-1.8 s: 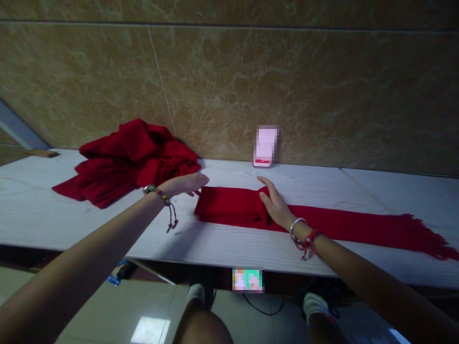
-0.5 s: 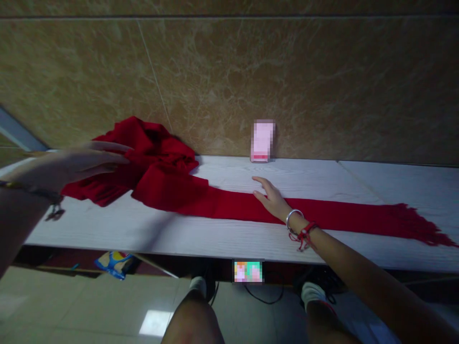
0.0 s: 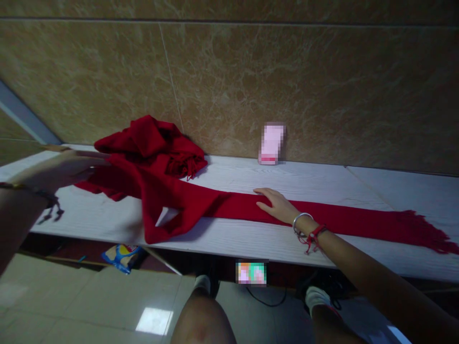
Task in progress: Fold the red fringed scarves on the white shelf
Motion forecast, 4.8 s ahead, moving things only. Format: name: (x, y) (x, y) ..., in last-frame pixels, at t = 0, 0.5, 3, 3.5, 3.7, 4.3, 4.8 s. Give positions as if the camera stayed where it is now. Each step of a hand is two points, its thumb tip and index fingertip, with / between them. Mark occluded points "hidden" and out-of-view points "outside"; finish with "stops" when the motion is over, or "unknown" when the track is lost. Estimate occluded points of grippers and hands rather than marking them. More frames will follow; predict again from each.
left hand: (110, 164)/(109, 162) (123, 184)/(119, 181) (153, 206)/(150, 174) (148, 199)/(151, 175) (151, 198)/(152, 175) (134, 206)/(154, 189) (135, 208)/(155, 191)
right hand: (256, 203)/(250, 194) (274, 203)/(267, 200) (249, 205)/(235, 198) (249, 205)/(238, 199) (248, 207)/(238, 201) (253, 208)/(236, 206) (254, 208)/(236, 206)

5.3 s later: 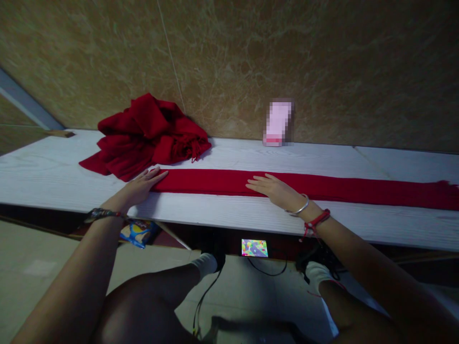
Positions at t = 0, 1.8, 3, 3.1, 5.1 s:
left hand: (144, 187)/(163, 174) (184, 173)/(177, 167) (226, 178)/(220, 168) (234, 176)/(227, 166) unknown
right hand: (266, 188)/(244, 188) (249, 201)/(240, 187) (280, 187)/(277, 174) (278, 186)/(276, 172) (352, 185)/(344, 174)

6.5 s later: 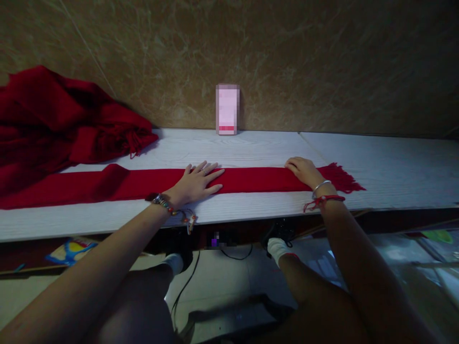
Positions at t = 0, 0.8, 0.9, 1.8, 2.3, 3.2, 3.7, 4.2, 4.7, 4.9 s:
left hand: (220, 185)/(223, 171) (246, 187)/(245, 173) (245, 188)/(245, 173) (244, 188)/(244, 174) (243, 189)/(243, 174) (241, 189)/(240, 174) (203, 187)/(207, 174) (204, 187)/(205, 173) stops
right hand: (285, 165)/(282, 170) (299, 169)/(292, 171) (305, 169)/(298, 172) (315, 166)/(311, 170) (323, 160)/(315, 163) (326, 169)/(321, 164) (311, 177)/(306, 175) (291, 175)/(286, 162) (297, 166)/(293, 168) (302, 156)/(297, 158)

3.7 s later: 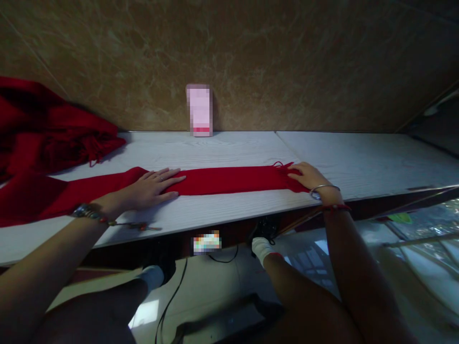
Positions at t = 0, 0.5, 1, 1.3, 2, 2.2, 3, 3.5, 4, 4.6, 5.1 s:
left hand: (177, 193)/(183, 178) (178, 193)/(181, 178) (179, 193)/(182, 179) (180, 192)/(183, 178) (192, 199)/(198, 178) unknown
right hand: (287, 175)/(283, 173) (267, 174)/(262, 162) (272, 165)/(269, 167) (275, 155)/(270, 157) (275, 162)/(269, 165) (274, 166)/(268, 168) (297, 181)/(278, 177) (286, 182)/(276, 181) (288, 183)/(280, 187) (286, 185)/(271, 180) (289, 178)/(274, 174)

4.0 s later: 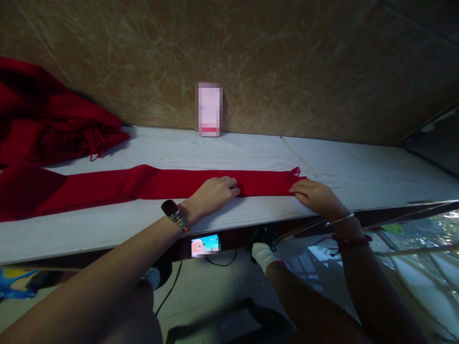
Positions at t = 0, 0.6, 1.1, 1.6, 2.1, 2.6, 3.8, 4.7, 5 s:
left hand: (234, 193)/(236, 193) (231, 193)/(244, 184) (230, 190)/(247, 181) (228, 194)/(249, 189) (228, 196)/(241, 187) (233, 206)/(238, 189) unknown
right hand: (295, 190)/(286, 193) (293, 191)/(277, 185) (297, 185)/(280, 180) (302, 183)/(284, 178) (302, 187)/(284, 182) (254, 182)/(248, 171) (301, 170)/(301, 168) (285, 172)/(283, 173) (303, 170)/(303, 172)

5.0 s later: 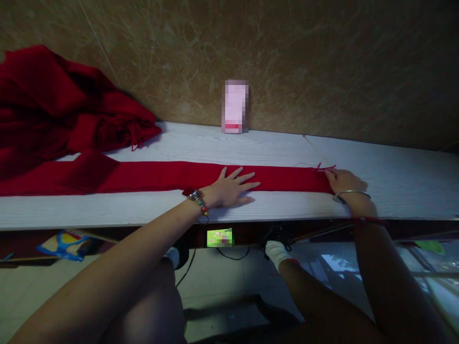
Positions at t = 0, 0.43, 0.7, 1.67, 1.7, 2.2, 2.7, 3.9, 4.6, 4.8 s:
right hand: (328, 170)/(327, 173) (321, 179)/(322, 181) (326, 167)/(323, 165) (316, 167)/(311, 164) (313, 166)/(307, 162) (268, 181)/(260, 178) (257, 187)/(253, 187) (261, 188)/(255, 189) (254, 194)/(248, 178) (255, 194)/(251, 177)

